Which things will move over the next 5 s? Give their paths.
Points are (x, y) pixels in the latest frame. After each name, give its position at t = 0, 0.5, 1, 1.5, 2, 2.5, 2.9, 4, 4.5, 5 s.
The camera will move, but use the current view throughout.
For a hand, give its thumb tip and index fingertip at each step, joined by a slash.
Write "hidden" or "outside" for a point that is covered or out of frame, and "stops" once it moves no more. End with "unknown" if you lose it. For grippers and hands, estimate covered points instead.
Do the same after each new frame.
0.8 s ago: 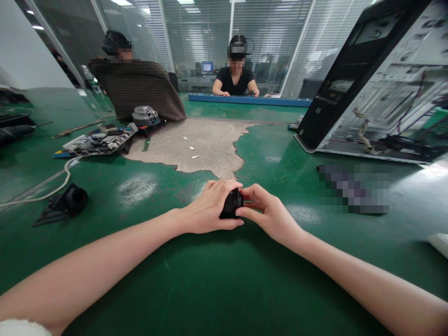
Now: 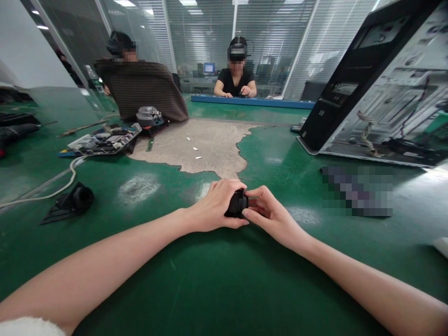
left hand: (246, 224)/(248, 190) (245, 224)/(248, 191) (242, 221)/(248, 191) (243, 219)/(248, 191) (242, 219)/(248, 191) (242, 218)/(247, 191) (242, 218)/(247, 191) (240, 219)/(248, 192) (237, 221)/(247, 193) (236, 221)/(244, 193)

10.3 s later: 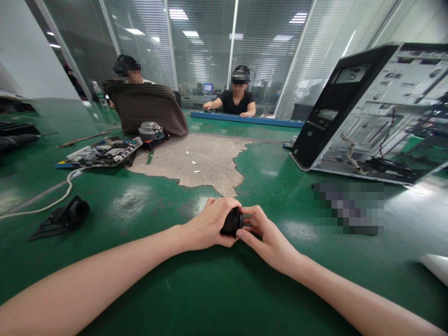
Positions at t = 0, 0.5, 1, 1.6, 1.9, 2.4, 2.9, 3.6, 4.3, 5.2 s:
black plastic housing with round collar: (232, 222) (233, 221) (232, 222) (232, 222) (232, 222) (232, 222) (232, 222) (232, 222) (225, 214) (233, 230)
left hand: (232, 236)/(241, 210) (234, 236)/(242, 209) (234, 236)/(241, 210) (233, 236)/(241, 210) (234, 237)/(242, 210) (237, 239)/(241, 209) (236, 237)/(242, 209) (237, 236)/(242, 209) (232, 229)/(232, 203) (238, 247)/(243, 217)
right hand: (240, 232)/(237, 216) (242, 232)/(239, 214) (242, 230)/(240, 214) (241, 229)/(238, 214) (242, 231)/(238, 220) (241, 231)/(240, 221) (242, 232)/(239, 221) (242, 230)/(240, 218) (248, 223)/(252, 210) (237, 236)/(242, 222)

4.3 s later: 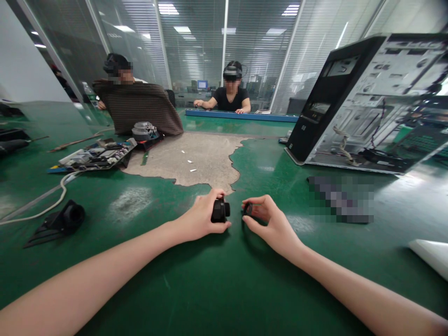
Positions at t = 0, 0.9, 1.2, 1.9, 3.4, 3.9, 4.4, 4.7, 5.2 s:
black plastic housing with round collar: (221, 211) (228, 225) stops
left hand: (228, 225)/(227, 199) (234, 242)/(238, 213) (234, 240)/(238, 212) stops
right hand: (244, 218)/(247, 206) (232, 232)/(237, 218) (233, 234)/(237, 222) (235, 227)/(236, 220) (236, 226)/(235, 218) (238, 227)/(236, 220) (239, 232)/(234, 223) (237, 227)/(235, 217) (238, 226)/(236, 217)

